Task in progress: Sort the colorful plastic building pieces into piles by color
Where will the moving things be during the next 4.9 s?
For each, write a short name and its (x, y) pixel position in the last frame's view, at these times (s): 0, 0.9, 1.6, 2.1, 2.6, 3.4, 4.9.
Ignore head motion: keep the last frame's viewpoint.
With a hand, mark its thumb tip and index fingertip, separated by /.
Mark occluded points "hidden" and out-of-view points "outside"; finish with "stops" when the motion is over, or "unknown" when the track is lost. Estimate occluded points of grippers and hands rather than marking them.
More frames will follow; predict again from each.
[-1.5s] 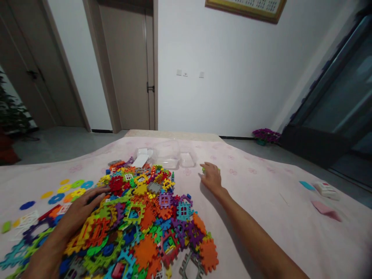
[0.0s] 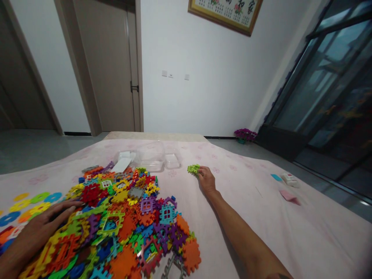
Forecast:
lime green building piece: hidden (142, 170) (159, 171) (199, 171) (195, 169) hidden hidden
right hand: (200, 174)/(197, 172) (146, 167)/(144, 164) (166, 169)/(163, 169) (206, 175)/(203, 170) (195, 179)/(193, 176) (164, 215)/(163, 209) (183, 254)/(182, 248)

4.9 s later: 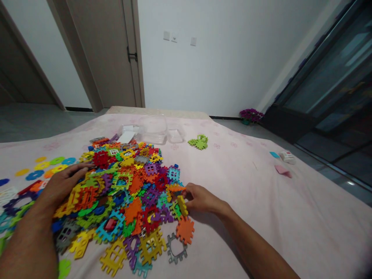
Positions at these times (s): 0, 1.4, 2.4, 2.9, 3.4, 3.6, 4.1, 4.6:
lime green building piece: (177, 209) (202, 143) hidden hidden hidden hidden hidden hidden
orange square tile: (175, 188) (175, 188) (198, 158) (200, 158) stops
orange square tile: (136, 183) (136, 183) (136, 183) (136, 183) (136, 183) (136, 184) (148, 172) (200, 160)
right hand: (184, 206)/(183, 202) (201, 150)/(200, 146) (199, 160)/(197, 159) (200, 163)/(197, 160) (146, 189)/(139, 176) (144, 186)/(138, 182) (157, 170)/(154, 169) (205, 159)/(203, 155)

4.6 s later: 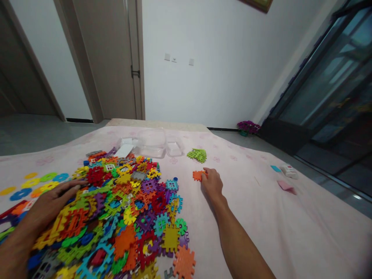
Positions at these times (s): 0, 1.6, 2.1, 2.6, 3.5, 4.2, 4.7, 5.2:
orange square tile: hidden (137, 181) hidden hidden (202, 174) hidden hidden hidden
orange window tile: hidden hidden hidden hidden (145, 197) (195, 171) (197, 173) (197, 173)
right hand: (204, 174)/(202, 170) (147, 180)/(150, 179) unknown

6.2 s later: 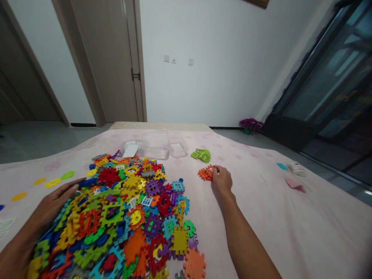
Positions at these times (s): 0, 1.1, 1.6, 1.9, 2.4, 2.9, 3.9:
orange open frame tile: (136, 218) (136, 215) (196, 170) (206, 173) (208, 174) hidden hidden
orange square tile: (135, 246) (135, 246) (135, 246) (135, 246) (135, 246) (131, 249) (211, 170)
right hand: (215, 170)/(214, 168) (139, 223)/(139, 219) (200, 166)/(197, 165) (215, 170)/(214, 170) (171, 186)/(168, 187) (136, 251)/(128, 249) (213, 171)/(212, 165)

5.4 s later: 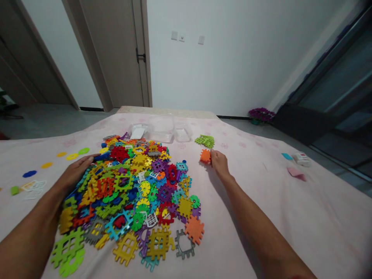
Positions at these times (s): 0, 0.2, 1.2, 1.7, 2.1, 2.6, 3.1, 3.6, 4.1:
salmon square tile: (194, 229) (194, 229) (170, 165) (205, 157) (214, 155) (212, 154) (212, 154) (212, 154) hidden
orange window tile: (105, 188) (105, 188) (105, 188) (105, 188) (105, 188) (105, 188) (104, 179) (102, 173) (203, 154)
left hand: (94, 157)/(98, 155) (93, 153)/(98, 150) (147, 189)/(155, 185) (90, 165)/(94, 160) (81, 162)/(85, 159) (86, 150)/(98, 149) (71, 162)/(81, 159) (79, 165)/(85, 160) (81, 162)/(84, 155)
right hand: (212, 150)/(209, 159) (218, 154)/(218, 154) (166, 170)/(169, 156) (208, 150)/(200, 157) (213, 157)/(220, 153) (184, 155)/(182, 151) (102, 184)/(98, 181) (112, 174)/(109, 167) (206, 148)/(208, 146)

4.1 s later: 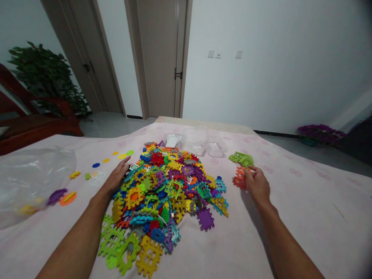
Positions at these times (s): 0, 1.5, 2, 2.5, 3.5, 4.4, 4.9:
orange window tile: (241, 176) (241, 182) (240, 181) (250, 183) stops
left hand: (129, 164)/(130, 158) (121, 159)/(120, 157) (138, 155)/(138, 155) (127, 159)/(132, 159) (132, 165)/(133, 165) stops
right hand: (245, 170)/(247, 168) (247, 183)/(241, 180) (242, 182)/(237, 178) (191, 157)/(189, 155) unknown

